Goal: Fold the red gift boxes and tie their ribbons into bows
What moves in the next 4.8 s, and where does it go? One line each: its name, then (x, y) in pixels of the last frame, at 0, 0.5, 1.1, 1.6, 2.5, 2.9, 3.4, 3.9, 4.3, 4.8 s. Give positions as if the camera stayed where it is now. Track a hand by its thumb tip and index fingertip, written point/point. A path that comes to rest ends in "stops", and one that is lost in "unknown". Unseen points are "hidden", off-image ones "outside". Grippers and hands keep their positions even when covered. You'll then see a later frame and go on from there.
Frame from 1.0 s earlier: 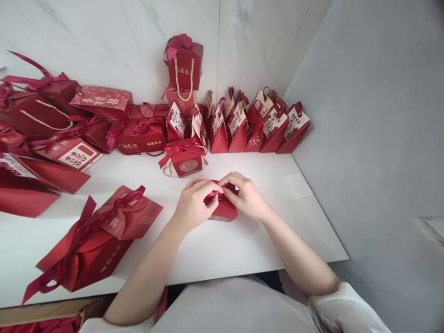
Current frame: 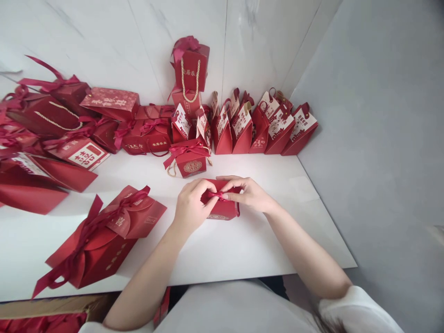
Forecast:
left hand: (214, 193)/(213, 195) (211, 196)/(207, 193) (210, 193)/(212, 195) (210, 193)/(206, 202) (204, 201)/(199, 208) (215, 189)/(215, 189) (223, 193)/(223, 194) (220, 197)/(222, 194) (210, 203)/(209, 200) (201, 187)/(200, 184)
right hand: (222, 197)/(220, 194) (223, 193)/(221, 194) (223, 192)/(222, 194) (224, 191)/(225, 196) (235, 188)/(239, 193) (231, 185)/(233, 192) (230, 184)/(232, 190) (231, 179)/(233, 186) (243, 180)/(242, 182) (230, 190)/(227, 190)

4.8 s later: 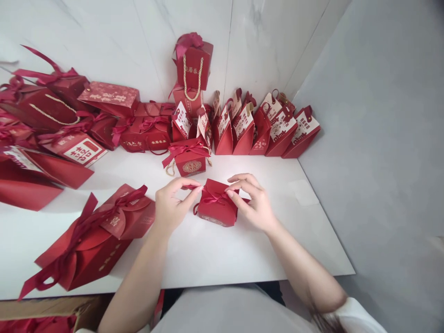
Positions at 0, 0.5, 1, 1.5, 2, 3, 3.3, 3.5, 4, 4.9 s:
left hand: (200, 188)/(199, 185) (214, 202)/(219, 197) (212, 197)/(217, 198) (222, 198)/(221, 197) (223, 197)/(220, 199) (216, 200)/(219, 199) (216, 201)/(220, 201) (222, 198)/(220, 199) (208, 202)/(213, 192) (211, 192)/(204, 205)
right hand: (229, 192)/(226, 193) (232, 196)/(228, 193) (242, 230)/(247, 231) (247, 196)/(245, 195) (231, 195)/(233, 198) (235, 217)/(242, 221) (241, 225)/(254, 231) (241, 225)/(253, 233) (237, 188)/(232, 188) (230, 191)/(232, 205)

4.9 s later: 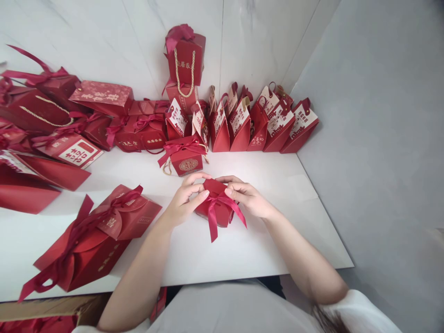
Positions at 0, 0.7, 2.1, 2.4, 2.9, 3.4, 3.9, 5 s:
small red gift box with ribbon: (216, 203) (216, 199) (222, 202) (222, 203) (220, 202) (221, 199) (219, 204) (226, 202)
left hand: (207, 191)/(200, 203) (208, 192)/(200, 204) (224, 199)/(218, 199) (219, 200)/(218, 199) (216, 201)/(218, 199) (212, 193)/(215, 190) (208, 187)/(201, 193) (216, 198)/(212, 207)
right hand: (226, 190)/(228, 203) (230, 186)/(234, 196) (219, 169)/(223, 187) (222, 172)/(223, 182) (232, 210)/(230, 215) (229, 218)/(230, 222) (228, 196)/(218, 198) (239, 192)/(243, 198)

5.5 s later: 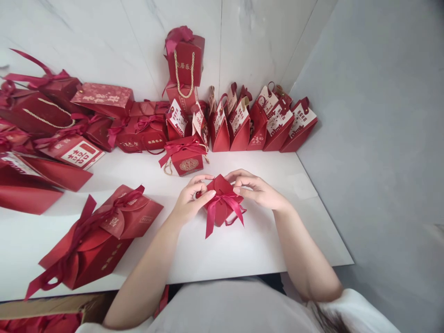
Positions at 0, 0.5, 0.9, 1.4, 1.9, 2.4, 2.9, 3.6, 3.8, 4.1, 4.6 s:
left hand: (213, 192)/(201, 202) (212, 191)/(201, 200) (212, 191)/(209, 199) (211, 189)/(204, 201) (212, 189)/(203, 200) (215, 192)/(210, 199) (216, 196)/(211, 200) (213, 189)/(210, 202) (213, 188)/(209, 201) (214, 188)/(206, 202) (217, 192)/(216, 189)
right hand: (234, 190)/(237, 197) (232, 187)/(238, 195) (224, 209)/(232, 197) (227, 193)/(229, 194) (231, 187)/(234, 195) (229, 191)/(230, 195) (227, 187)/(230, 192) (228, 194)/(233, 202) (228, 197)/(234, 205) (229, 200)/(237, 208) (244, 188)/(243, 192)

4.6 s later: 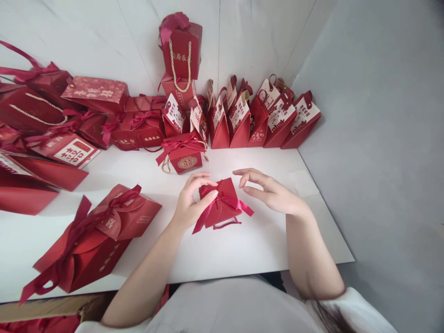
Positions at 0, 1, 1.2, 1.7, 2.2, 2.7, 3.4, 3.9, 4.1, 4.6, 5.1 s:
left hand: (216, 191)/(215, 188) (217, 198)/(219, 199) (219, 197)/(218, 197) (222, 201)/(217, 187) (226, 203)/(217, 178) (214, 196)/(210, 199) (210, 184)/(207, 195) (209, 185)/(206, 198) (208, 185)/(206, 200) (209, 183)/(201, 199) (213, 196)/(214, 190)
right hand: (244, 187)/(243, 191) (229, 224)/(248, 234) (231, 223)/(249, 235) (233, 200)/(235, 203) (229, 191)/(235, 199) (230, 183)/(234, 196) (225, 199)/(219, 197) (231, 200)/(234, 198) (231, 197)/(231, 202) (229, 195)/(234, 206) (233, 186)/(230, 184)

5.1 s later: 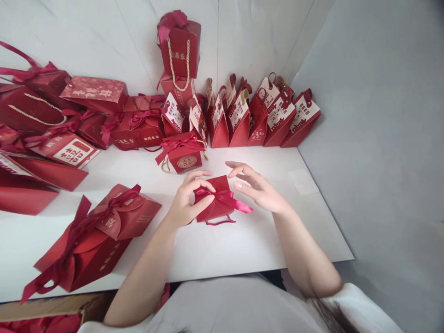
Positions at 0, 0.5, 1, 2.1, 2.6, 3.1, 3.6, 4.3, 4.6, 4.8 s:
small red gift box with ribbon: (214, 198) (214, 199) (214, 196) (207, 192) (211, 192) (211, 194) (210, 196) (211, 195) (210, 189) (213, 193)
left hand: (212, 195)/(213, 190) (207, 190)/(206, 194) (209, 193)/(209, 183) (206, 185)/(205, 186) (211, 184)/(206, 188) (193, 195)/(187, 204) (187, 206)/(190, 195) (205, 204)/(201, 179) (207, 205)/(194, 177) (209, 206)/(199, 180)
right hand: (233, 185)/(229, 183) (224, 196)/(229, 198) (226, 193)/(228, 196) (216, 194)/(214, 196) (236, 208)/(228, 211) (233, 224)/(230, 182) (236, 192)/(229, 184) (218, 202)/(220, 183) (208, 206)/(220, 178) (208, 207)/(218, 180)

